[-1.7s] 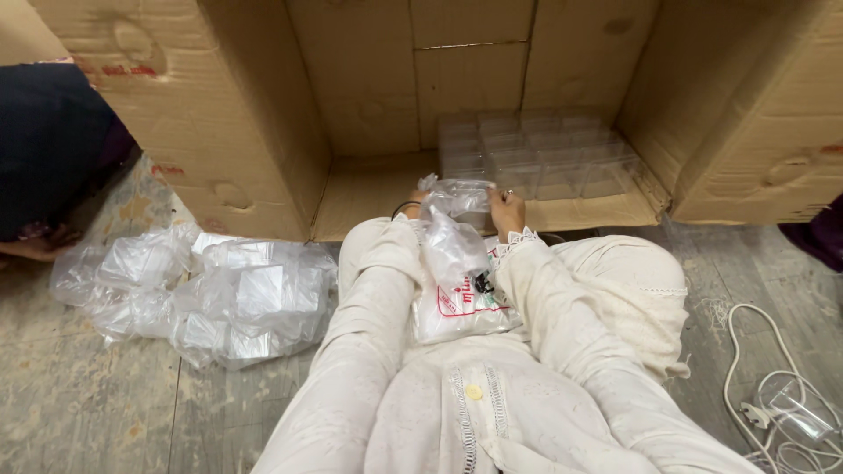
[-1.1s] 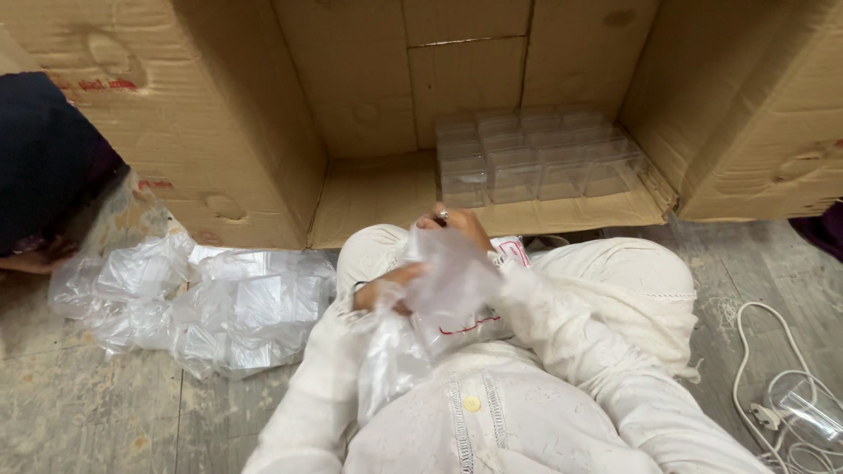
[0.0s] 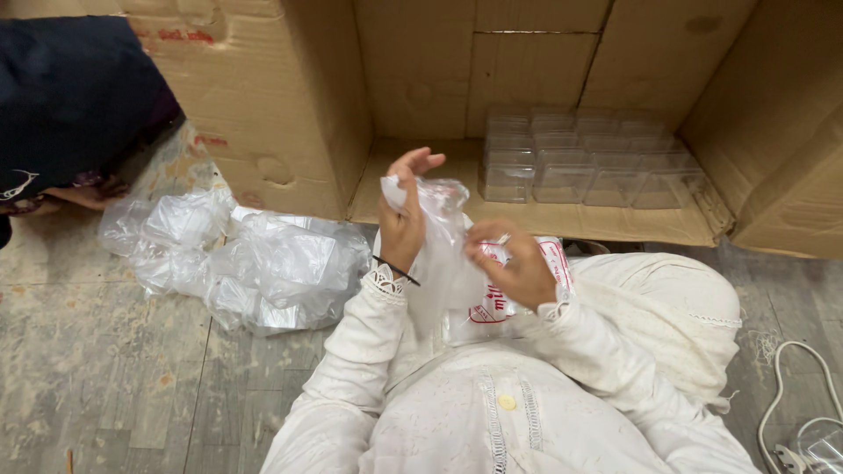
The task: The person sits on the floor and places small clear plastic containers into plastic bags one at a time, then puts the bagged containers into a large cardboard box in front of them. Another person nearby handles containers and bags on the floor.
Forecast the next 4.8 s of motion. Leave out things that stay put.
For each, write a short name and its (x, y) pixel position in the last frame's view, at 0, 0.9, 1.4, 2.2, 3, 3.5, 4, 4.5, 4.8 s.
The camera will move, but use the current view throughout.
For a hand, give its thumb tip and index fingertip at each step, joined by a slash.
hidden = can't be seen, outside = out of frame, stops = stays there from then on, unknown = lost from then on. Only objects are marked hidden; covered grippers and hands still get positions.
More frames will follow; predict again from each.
bunch of clear plastic bags: (432, 257) (462, 287) (473, 233) (418, 331) (248, 340) (476, 260) (483, 260) (492, 267) (499, 279)
clear plastic container: (507, 182) (507, 182) (507, 182) (497, 278) (296, 266) stops
clear plastic bag: hidden (485, 261) (501, 154) (495, 262) (296, 272) stops
clear plastic container: hidden hidden hidden (508, 161) (504, 185) (531, 187) (570, 189) stops
left hand: (408, 169)/(426, 149) (469, 218)/(468, 237) (479, 168)/(470, 168) (468, 254)/(468, 255) (241, 277)/(215, 278) (477, 175)/(496, 160) (504, 206)/(495, 197) (512, 206)/(502, 209) (516, 236)/(519, 236)
right hand: (469, 251)/(470, 238) (513, 213)/(508, 226) (518, 159)/(525, 167) (485, 195)/(487, 207) (510, 171)/(527, 149) (511, 217)/(514, 188) (520, 217)/(519, 211) (537, 215)/(533, 217) (552, 219)/(544, 227)

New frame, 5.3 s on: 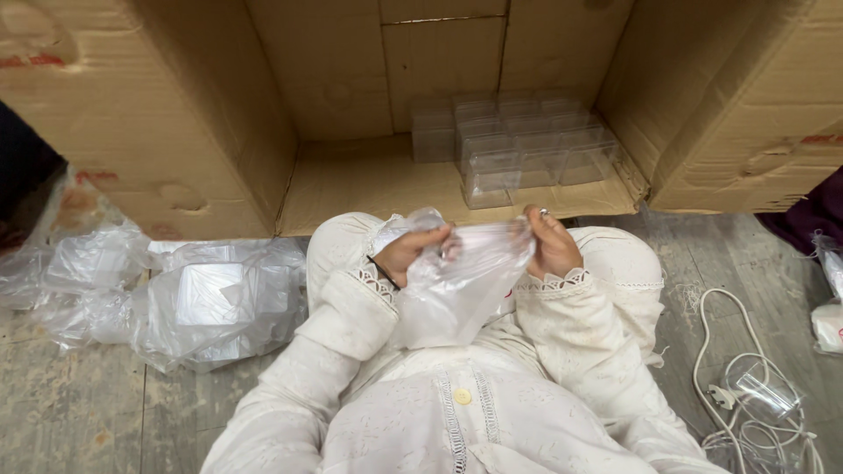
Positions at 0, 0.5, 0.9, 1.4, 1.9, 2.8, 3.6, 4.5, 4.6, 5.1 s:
bunch of clear plastic bags: (421, 283) (471, 253) (447, 241) (330, 332) (162, 309) (422, 236) (432, 257) (470, 225) (466, 225) (462, 278)
clear plastic container: (493, 180) (494, 189) (481, 209) (318, 238) (157, 242) (145, 245) stops
clear plastic bag: (474, 263) (491, 213) (476, 242) (324, 254) (162, 246) (150, 247) stops
clear plastic container: hidden hidden hidden (486, 154) (484, 163) (485, 164) (485, 164) (485, 170) (481, 174) (506, 217)
clear plastic bag: hidden hidden hidden hidden hidden hidden (443, 243) (480, 191) (477, 195) (499, 225)
left hand: (439, 232)/(443, 246) (457, 232)/(455, 229) (452, 185)/(458, 190) (317, 249)/(311, 270) (124, 215)/(140, 260) (410, 169)/(426, 167) (444, 197)/(441, 208) (471, 143)/(471, 147) (469, 149)/(472, 155) (484, 206)/(491, 215)
right hand: (538, 214)/(527, 221) (522, 162)/(523, 175) (511, 179)/(507, 190) (466, 177)/(479, 163) (480, 177)/(490, 152) (462, 200)/(461, 185) (473, 198)/(472, 207) (512, 143)/(513, 153) (506, 146)/(502, 165) (494, 181)/(484, 190)

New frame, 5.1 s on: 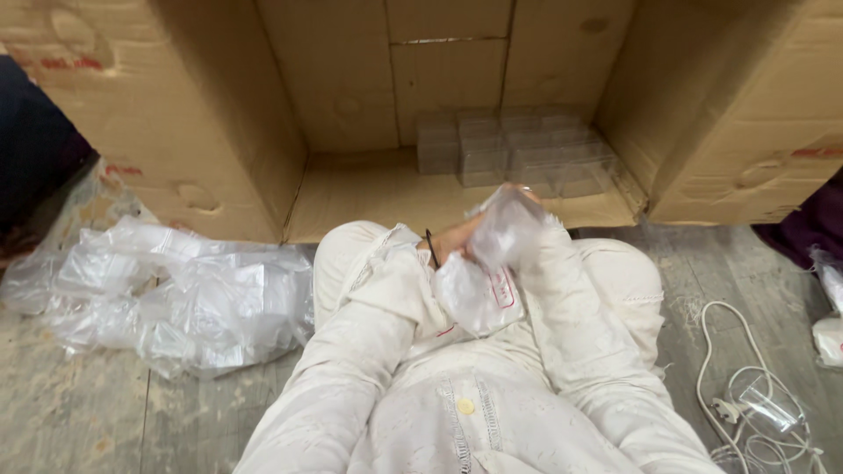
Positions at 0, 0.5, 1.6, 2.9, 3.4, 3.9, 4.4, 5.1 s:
large cardboard box: (449, 86) (449, 86) (449, 86) (447, 86) (423, 95) (402, 101) (380, 93) (382, 98)
bunch of clear plastic bags: (464, 290) (200, 336) (290, 326) (272, 227) (240, 233) (220, 233) (203, 220) (194, 223)
clear plastic container: (507, 229) (189, 251) (231, 278) hidden hidden hidden hidden hidden
clear plastic bag: (501, 237) (193, 260) (232, 283) hidden hidden hidden hidden hidden
clear plastic container: (439, 147) (439, 147) (414, 156) (429, 199) stops
left hand: (486, 218)/(493, 228) (162, 268)/(181, 290) (299, 287)/(292, 284) (265, 174)/(237, 171) (229, 185)/(216, 177) (210, 188)/(172, 191) (209, 183)/(177, 190) (197, 174)/(155, 185)
right hand: (496, 193)/(486, 202) (487, 184)/(497, 174) (435, 179)/(424, 152) (659, 150)/(747, 136) (614, 176)/(669, 155) (600, 175)/(646, 136) (578, 125)/(615, 98) (596, 135)/(615, 128)

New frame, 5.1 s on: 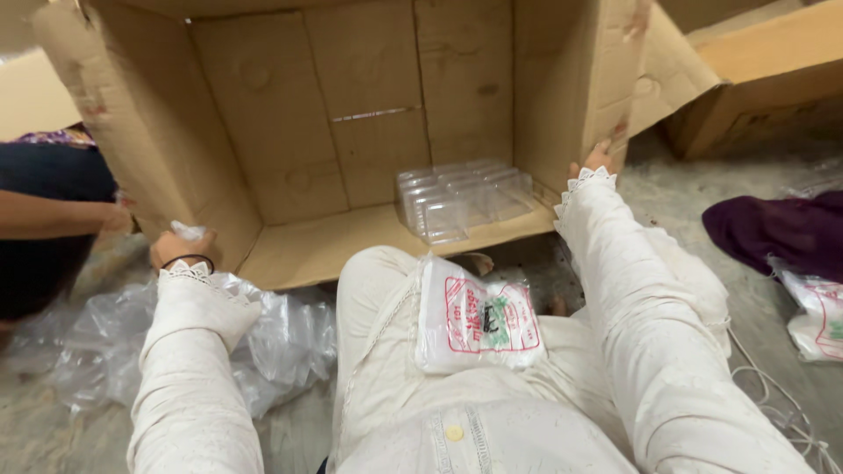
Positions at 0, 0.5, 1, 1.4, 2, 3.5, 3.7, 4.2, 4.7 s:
large cardboard box: (383, 151) (380, 154) (378, 150) (380, 153) (382, 167) (405, 151) (408, 143) stops
printed pack of milk bags: (479, 320) (479, 320) (476, 302) (456, 286) (499, 267) stops
bunch of clear plastic bags: (213, 266) (245, 292) (318, 316) (325, 287) (336, 266) (405, 274) (408, 272) (415, 260) (415, 260)
left hand: (220, 220)/(180, 232) (230, 247)/(213, 240) (335, 271)/(328, 289) (326, 243)/(330, 243) (336, 222)/(345, 224) (381, 219)/(391, 215) (369, 223)/(392, 218) (373, 215)/(399, 213) (375, 212)/(400, 216)
right hand: (568, 171)/(583, 166) (584, 159)/(596, 165) (454, 275)/(475, 247) (468, 319)/(461, 279) (456, 268)/(451, 237) (448, 292)/(446, 280) (443, 288)/(449, 282) (445, 269)/(451, 265) (441, 269)/(446, 264)

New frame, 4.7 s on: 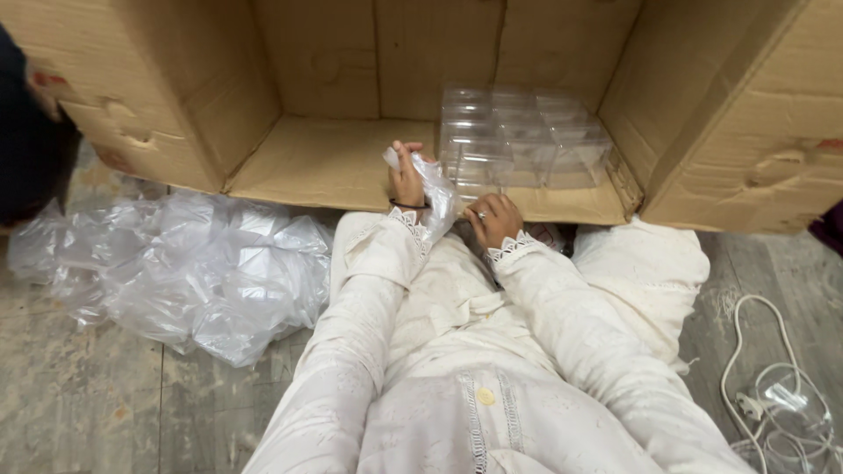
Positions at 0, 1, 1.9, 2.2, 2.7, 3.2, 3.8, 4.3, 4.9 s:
bunch of clear plastic bags: (435, 194) (436, 213) (446, 202) (448, 194) (446, 205) (453, 222) (444, 213) (423, 227) (432, 235)
left hand: (391, 132)/(421, 138) (394, 154)/(423, 159) (429, 148)/(429, 160) (433, 138)/(431, 161) (420, 142)/(430, 172) (442, 164)/(449, 183) (445, 181)/(438, 169) (420, 189)/(417, 185) (419, 182)/(414, 204)
right hand: (463, 208)/(471, 204) (465, 190)/(469, 187) (466, 188)/(470, 185) (457, 189)/(463, 183) (473, 187)/(476, 183) (462, 190)/(468, 187) (479, 208)/(487, 183) (491, 186)/(485, 174) (492, 196)/(483, 180)

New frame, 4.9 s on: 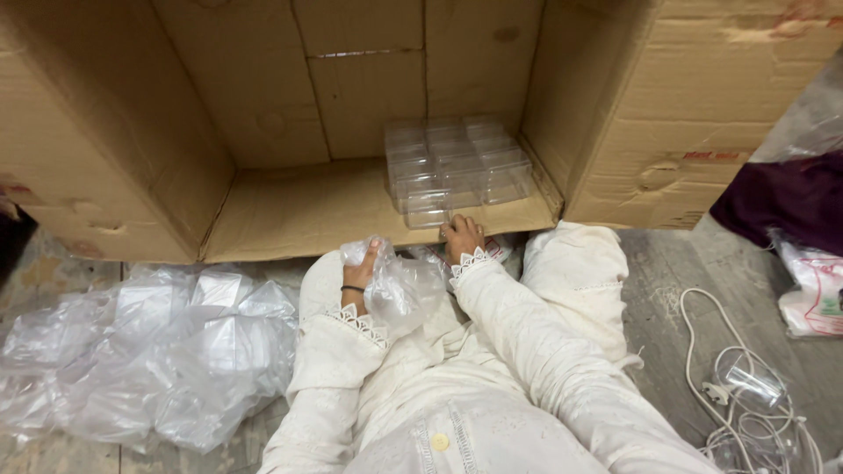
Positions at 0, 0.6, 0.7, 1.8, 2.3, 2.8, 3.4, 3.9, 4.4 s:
large cardboard box: (371, 96) (371, 96) (371, 96) (371, 96) (371, 96) (371, 96) (352, 107) hidden hidden
bunch of clear plastic bags: (398, 283) (397, 282) (398, 281) (401, 278) (400, 269) (403, 255) (398, 198) hidden hidden
left hand: (377, 234)/(376, 256) (378, 231)/(382, 246) (380, 233)/(383, 244) (386, 229)/(391, 240) (387, 219)/(393, 226) (394, 205)/(396, 212) (366, 136)/(369, 141) unknown

